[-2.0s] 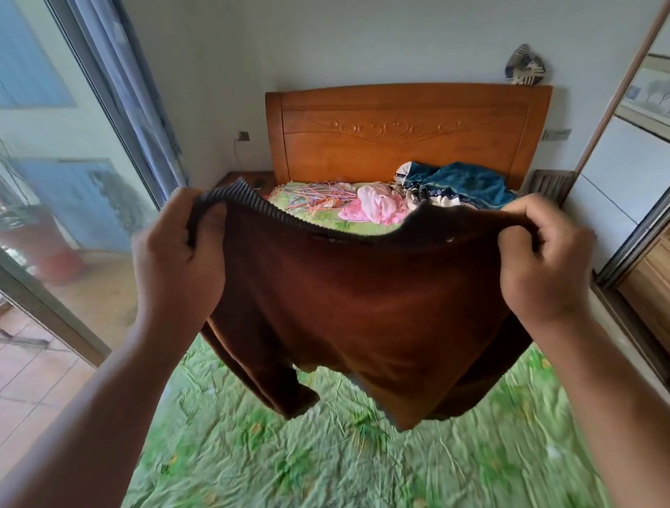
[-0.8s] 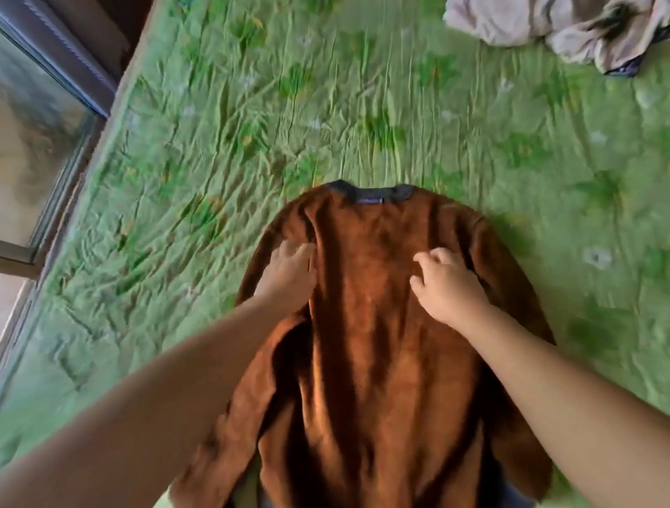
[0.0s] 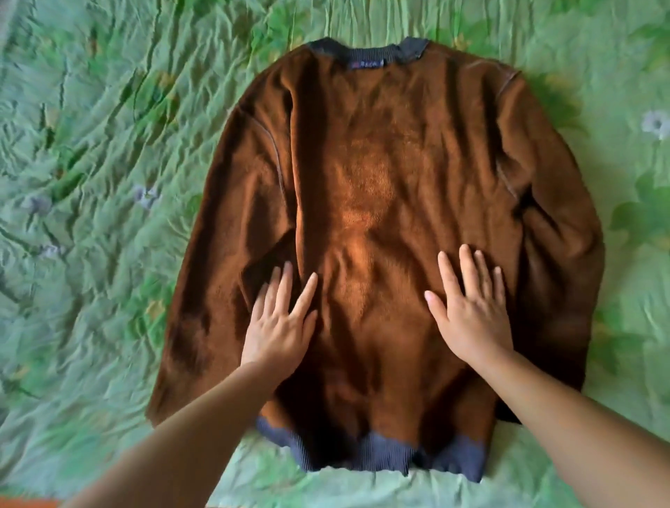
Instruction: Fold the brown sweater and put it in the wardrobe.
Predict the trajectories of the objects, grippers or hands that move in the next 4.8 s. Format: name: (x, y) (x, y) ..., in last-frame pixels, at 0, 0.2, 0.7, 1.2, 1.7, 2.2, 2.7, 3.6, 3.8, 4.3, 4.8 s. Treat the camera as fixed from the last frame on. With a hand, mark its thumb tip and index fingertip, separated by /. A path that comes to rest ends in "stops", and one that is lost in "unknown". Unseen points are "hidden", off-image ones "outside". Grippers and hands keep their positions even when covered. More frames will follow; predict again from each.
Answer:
brown sweater: (377, 257) (382, 255) (384, 261) (396, 294) (390, 299) (369, 271) (332, 255) (408, 277) (398, 258) (400, 262) (377, 245)
left hand: (315, 310)/(309, 274) (316, 389)/(303, 343) (271, 431)/(278, 385) (206, 449)/(226, 417) (251, 393)/(236, 367) (200, 365)/(170, 350) (193, 384)/(185, 366) (307, 321)/(303, 307) (298, 259)/(295, 248) (301, 224)/(306, 206) (236, 210)/(224, 198)
right hand: (430, 294)/(447, 258) (436, 367)/(457, 331) (467, 453)/(454, 416) (562, 480)/(535, 456) (397, 430)/(387, 378) (242, 305)/(229, 276) (211, 278)/(203, 263) (376, 353)/(390, 331) (379, 336)/(388, 323) (338, 165)/(362, 154) (269, 76)/(272, 75)

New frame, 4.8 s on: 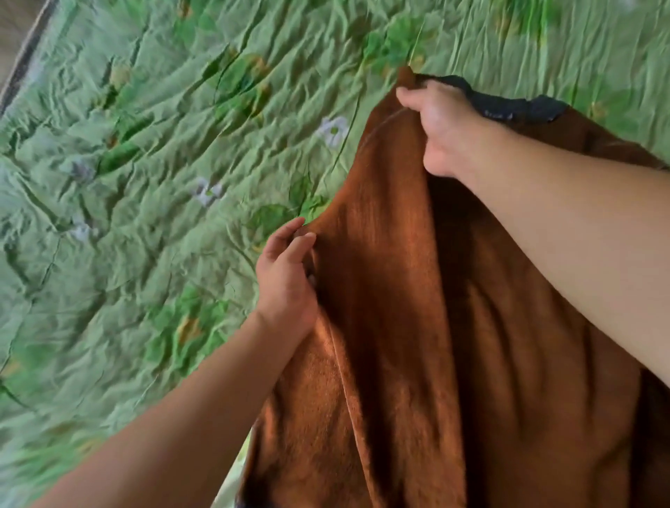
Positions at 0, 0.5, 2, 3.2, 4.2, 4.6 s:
brown sweater: (461, 314) (461, 330) (488, 350) (459, 360) (458, 349) (433, 354)
left hand: (315, 240)/(304, 223) (330, 299)/(294, 257) (656, 507)/(647, 481) (440, 469)/(461, 470) (459, 469)/(443, 448) (513, 318)/(499, 289)
right hand: (391, 97)/(392, 96) (401, 235)/(408, 224) (669, 507)/(665, 494) (566, 411)/(561, 384) (560, 470)/(538, 410) (559, 398)/(544, 364)

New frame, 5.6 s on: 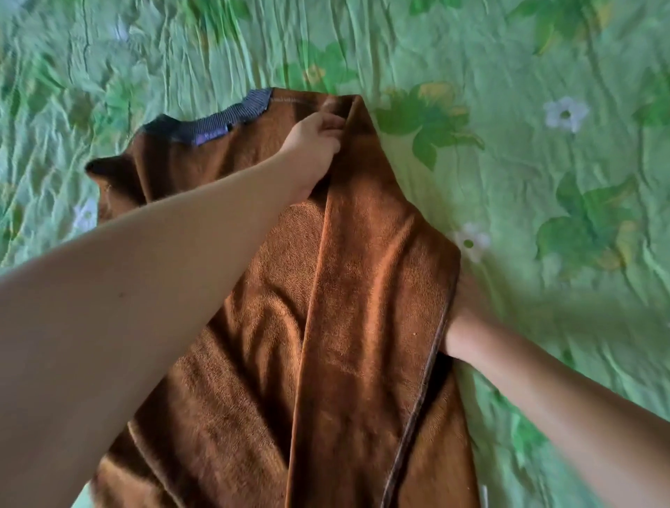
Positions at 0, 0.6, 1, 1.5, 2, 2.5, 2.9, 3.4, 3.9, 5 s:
brown sweater: (288, 325) (277, 348) (265, 358) (265, 349) (262, 357) (211, 342) (224, 276) (240, 270) (269, 390) (269, 380)
left hand: (340, 144)/(346, 127) (340, 259)/(334, 208) (283, 444)/(273, 383) outside outside (146, 443)/(195, 416) (174, 360)/(187, 302) (193, 396)/(196, 342) outside/(209, 465) (237, 418)/(240, 411)
right hand: (412, 290)/(419, 262) (349, 264)/(362, 210) (311, 442)/(315, 372) outside outside (332, 451)/(295, 437) (286, 362)/(291, 298) (347, 360)/(312, 315) outside/(342, 458) (307, 427)/(300, 388)

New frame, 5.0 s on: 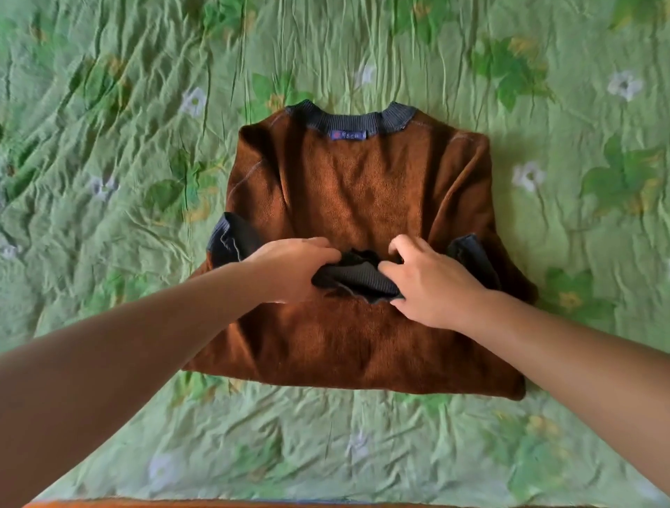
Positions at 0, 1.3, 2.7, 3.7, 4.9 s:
brown sweater: (358, 257) (362, 209) (361, 253) (325, 262) (429, 252)
left hand: (327, 283)/(333, 276) (297, 153)/(290, 88) (261, 315)/(248, 284) (223, 306)/(218, 299) (480, 367)/(492, 310)
right hand: (386, 295)/(380, 267) (394, 177)/(405, 127) (382, 338)/(400, 315) (239, 217)/(233, 214) (430, 241)/(434, 194)

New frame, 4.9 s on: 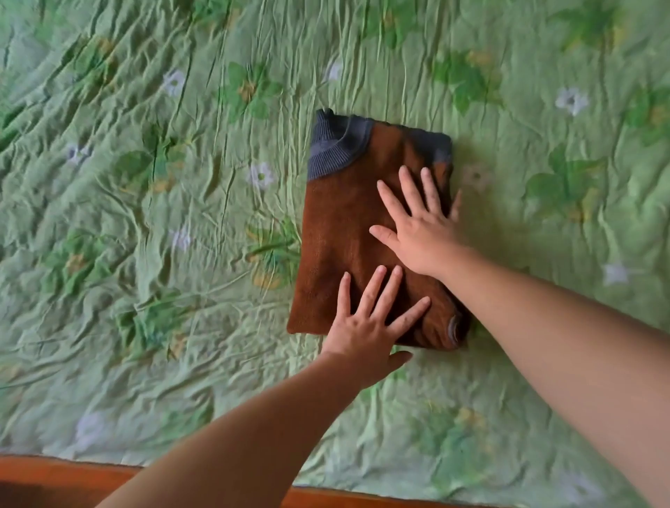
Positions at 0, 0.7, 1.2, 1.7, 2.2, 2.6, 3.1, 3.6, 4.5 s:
brown sweater: (372, 236) (375, 235) (348, 258) (345, 280) (343, 277) (345, 279) (341, 285) (425, 455) hidden
left hand: (412, 351)/(425, 294) (362, 310)/(366, 329) (258, 262)/(246, 246) (294, 290)/(289, 247) (320, 312)/(318, 263) (285, 279)/(258, 234) (261, 275)/(265, 235) (200, 379)/(224, 278) unknown
right hand: (373, 225)/(383, 183) (351, 177)/(374, 118) (419, 201)/(431, 192) (373, 281)/(393, 236) (337, 299)/(348, 252) (378, 280)/(409, 243) (415, 299)/(414, 255) outside/(660, 410) unknown

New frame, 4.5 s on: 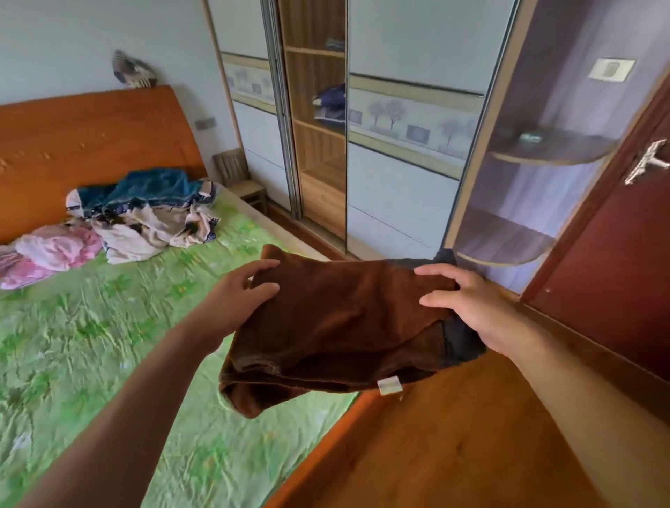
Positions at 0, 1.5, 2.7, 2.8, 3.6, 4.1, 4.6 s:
brown sweater: (351, 325) (414, 158) (315, 106) (314, 102) (263, 64) (263, 48) (293, 30)
left hand: (277, 283)/(282, 261) (378, 144)/(377, 134) (287, 93)/(287, 85) (285, 90)/(285, 82) (235, 49)/(239, 44) (237, 30)/(240, 28) (275, 11)/(279, 8)
right hand: (418, 298)/(413, 269) (441, 137)/(432, 125) (333, 90)/(327, 82) (331, 85)/(326, 77) (282, 51)/(277, 44) (285, 34)/(280, 27) (316, 17)/(314, 7)

